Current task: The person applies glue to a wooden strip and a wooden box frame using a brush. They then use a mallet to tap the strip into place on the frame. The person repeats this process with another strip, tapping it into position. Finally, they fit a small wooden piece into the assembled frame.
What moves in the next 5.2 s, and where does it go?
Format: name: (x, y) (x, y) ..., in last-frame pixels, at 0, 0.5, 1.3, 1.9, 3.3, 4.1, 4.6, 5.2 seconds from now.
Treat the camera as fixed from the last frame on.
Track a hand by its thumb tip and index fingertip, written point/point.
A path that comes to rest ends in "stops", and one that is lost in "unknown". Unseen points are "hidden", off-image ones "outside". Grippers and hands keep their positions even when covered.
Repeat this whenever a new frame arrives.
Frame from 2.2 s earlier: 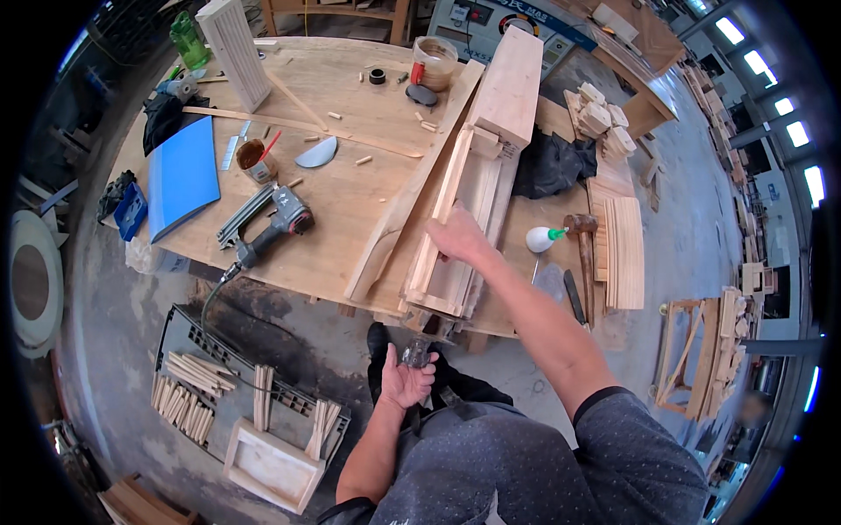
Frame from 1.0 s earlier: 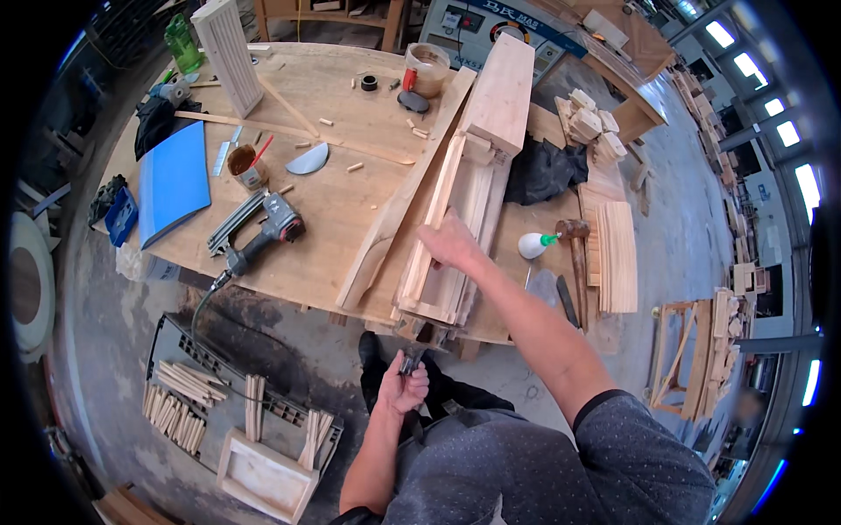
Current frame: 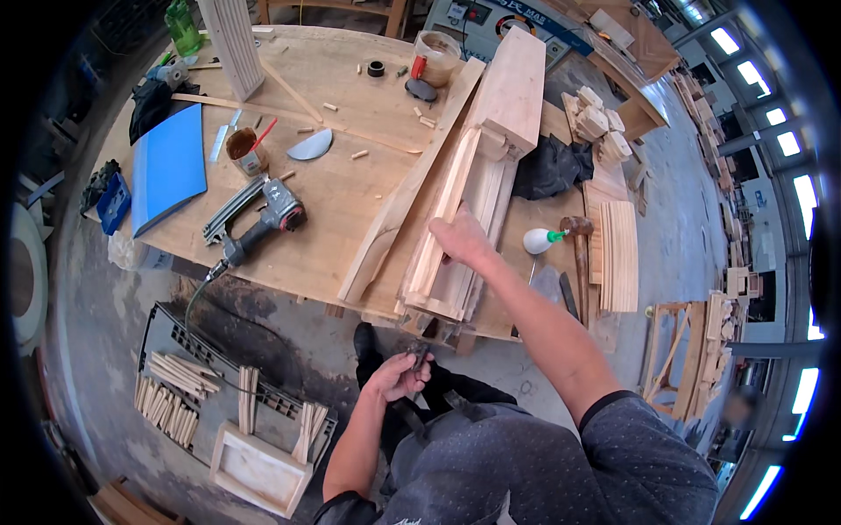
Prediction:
grooved wooden strip: hidden hidden hidden hidden (168, 360) (164, 304) (186, 229) (200, 222)
red-handled glue brush: (261, 135) (261, 135) (261, 135) (261, 135) (261, 135) (261, 135) (272, 121) (291, 125)
left hand: (413, 354)/(425, 359) (429, 363)/(418, 363) (342, 367)/(346, 383) (307, 427)/(311, 430) (188, 374)/(184, 370) (158, 313)/(179, 309) (181, 232)/(196, 240) (197, 221)/(209, 232)
right hand: (436, 221)/(451, 214) (433, 221)/(446, 218) (528, 314)/(526, 321) (397, 343)/(406, 338) (316, 306)/(330, 281) (264, 154)/(283, 146) (271, 117)/(274, 126) (309, 105)/(308, 121)

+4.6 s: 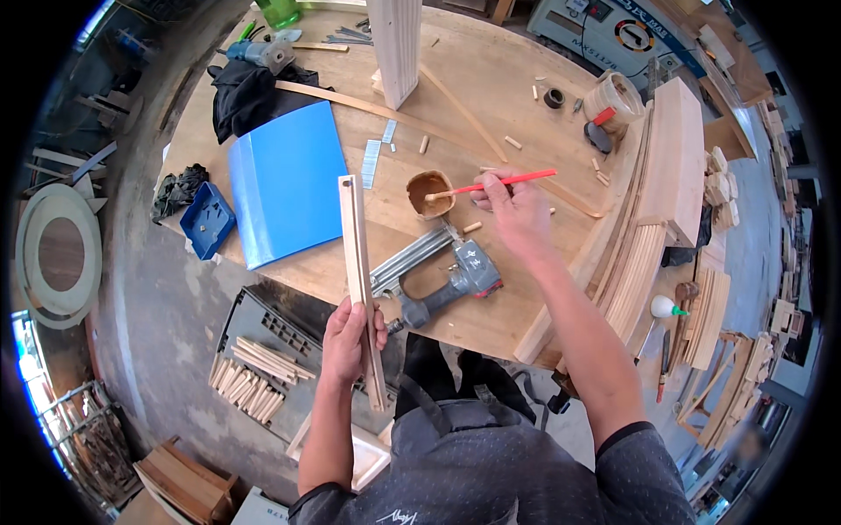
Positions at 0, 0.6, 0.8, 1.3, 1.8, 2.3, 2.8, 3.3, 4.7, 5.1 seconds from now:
grooved wooden strip: (361, 294) (380, 287) (383, 287) (391, 287) (392, 286) (390, 284) (382, 280) (301, 243) (300, 239) (317, 224)
red-handled glue brush: (491, 185) (496, 178) (507, 165) (496, 162) (504, 157) (497, 166) (504, 166) (501, 269) (501, 310) (519, 336)
left hand: (358, 301)/(375, 305) (380, 289)/(393, 299) (383, 289)/(395, 299) (392, 291)/(401, 301) (385, 283)/(399, 305) (385, 284)/(395, 303) (378, 278)/(388, 297) (275, 234)/(288, 227) (282, 227)/(296, 226) (301, 215)/(317, 218)
right hand: (486, 175)/(480, 179) (516, 155)/(508, 170) (538, 146)/(523, 161) (529, 139)/(515, 154) (523, 135)/(516, 147) (497, 160)/(495, 158) (539, 146)/(525, 151) (549, 244)/(538, 248) (505, 310)/(508, 297) (518, 340)/(520, 328)

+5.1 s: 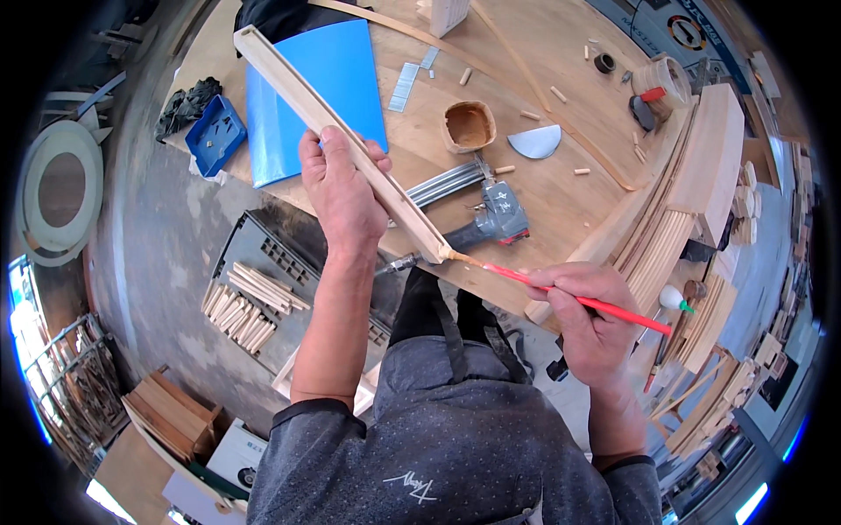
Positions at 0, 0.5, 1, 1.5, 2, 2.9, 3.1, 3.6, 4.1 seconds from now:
grooved wooden strip: (344, 139) (430, 129) (481, 155) (495, 178) (491, 165) (466, 172) (461, 172) (451, 179) (506, 172)
red-handled glue brush: (559, 291) (652, 347) (728, 345) (766, 284) (764, 268) (771, 251) (770, 264) (759, 277) (712, 402)
left hand: (327, 127)/(344, 132) (424, 119)/(438, 132) (476, 136)/(485, 139) (494, 157)/(494, 153) (490, 150)/(489, 147) (461, 157)/(465, 159) (456, 159)/(459, 160) (450, 164)/(450, 160) (512, 150)/(514, 149)
right hand: (556, 296)/(562, 284) (590, 326)/(595, 325) (724, 352)/(719, 343) (744, 258)/(739, 255) (734, 244)/(730, 242) (748, 218)/(741, 222) (748, 228)/(739, 232) (738, 244)/(730, 250) (697, 392)/(696, 390)

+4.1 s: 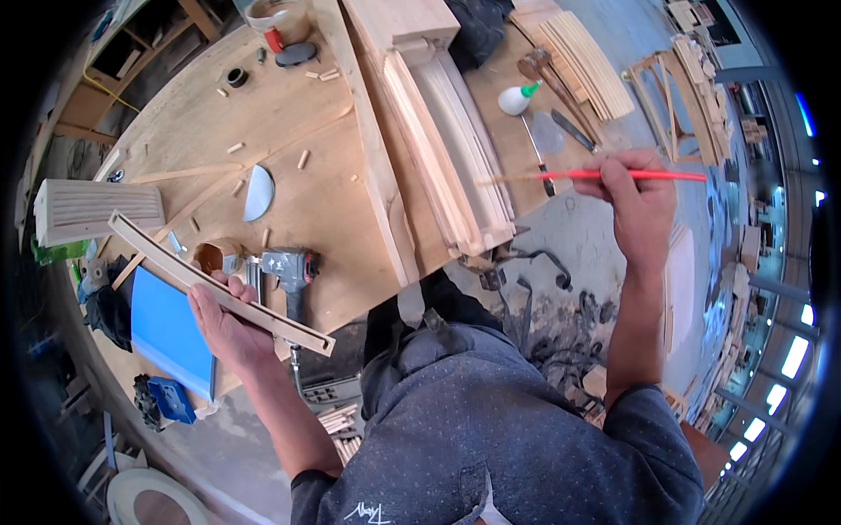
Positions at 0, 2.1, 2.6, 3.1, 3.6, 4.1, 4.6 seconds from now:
grooved wooden strip: (214, 290) (225, 289) (193, 350) (199, 377) (249, 248) (429, 109) (412, 156)
red-handled glue brush: (591, 175) (567, 268) (372, 231) (211, 255) (216, 249) stops
left hand: (195, 285)/(204, 273) (200, 284)/(207, 259) (181, 358)/(179, 336) (202, 392)/(199, 363) (283, 271)/(265, 263) (421, 179)/(406, 151) (396, 141)/(404, 115)
right hand: (603, 159)/(601, 156) (570, 259)/(573, 258) (388, 216)/(388, 213) (217, 253)/(229, 239) (391, 207)/(384, 190) (524, 184)/(508, 179) (545, 155)/(534, 156)

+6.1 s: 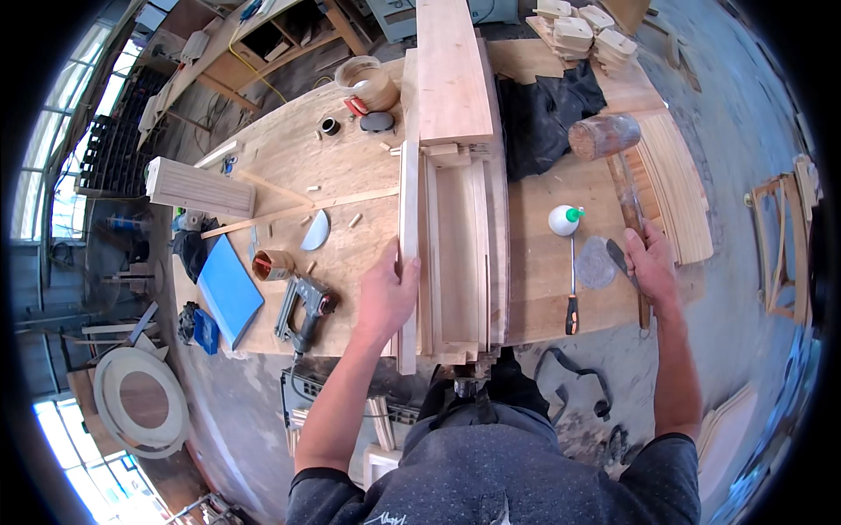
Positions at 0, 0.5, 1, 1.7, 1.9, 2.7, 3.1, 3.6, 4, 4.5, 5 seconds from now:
grooved wooden strip: (409, 257) (422, 252) (423, 252) (444, 252) (448, 249) (442, 251) (441, 253) stops
wooden mallet: (620, 175) (488, 137) (444, 140) (461, 127) (457, 128) (454, 133) (453, 135) (450, 137) (444, 134) (442, 117) (444, 140)
left hand: (414, 263)/(398, 241) (427, 268)/(401, 232) (436, 252)/(410, 215) (444, 206)/(422, 169) (443, 209)/(421, 172) stops
right hand: (625, 234)/(626, 227) (529, 207)/(529, 162) (496, 182)/(478, 139) (494, 176)/(487, 134) (494, 176)/(487, 133) (492, 178)/(483, 134) (490, 178)/(482, 133) (490, 181)/(483, 140) (483, 178)/(477, 134) (476, 171)/(474, 124) (482, 180)/(477, 139)

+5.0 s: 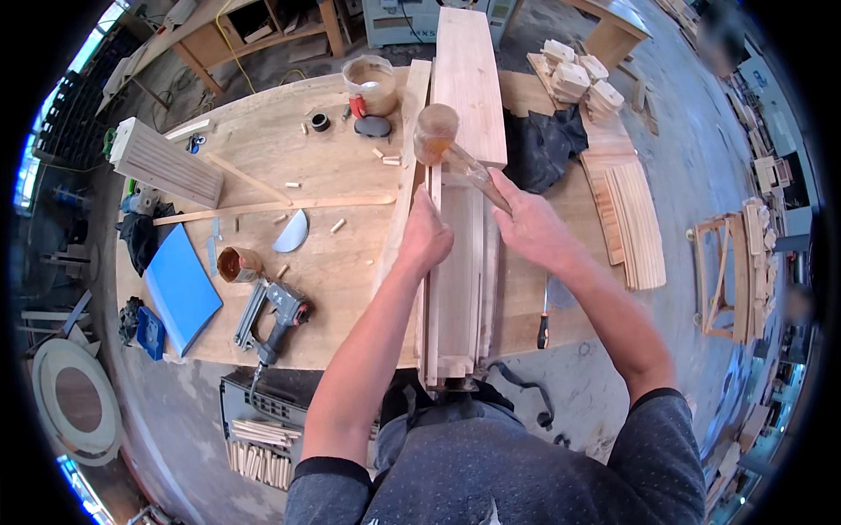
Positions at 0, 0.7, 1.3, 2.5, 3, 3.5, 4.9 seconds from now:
wooden mallet: (463, 160) (462, 159) (457, 148) (519, 183) (516, 282) (503, 351) (498, 368)
left hand: (438, 225)/(425, 187) (436, 211)/(423, 196) (437, 210)/(424, 198) (438, 216)/(423, 201) (440, 229)/(420, 209) (440, 291)/(425, 242) (440, 277)/(433, 245)
right hand: (498, 205)/(496, 166) (494, 202)/(495, 169) (493, 190)/(487, 147) (525, 228)/(531, 199) (518, 320)/(524, 297) (518, 388)/(518, 356) (514, 390)/(502, 362)

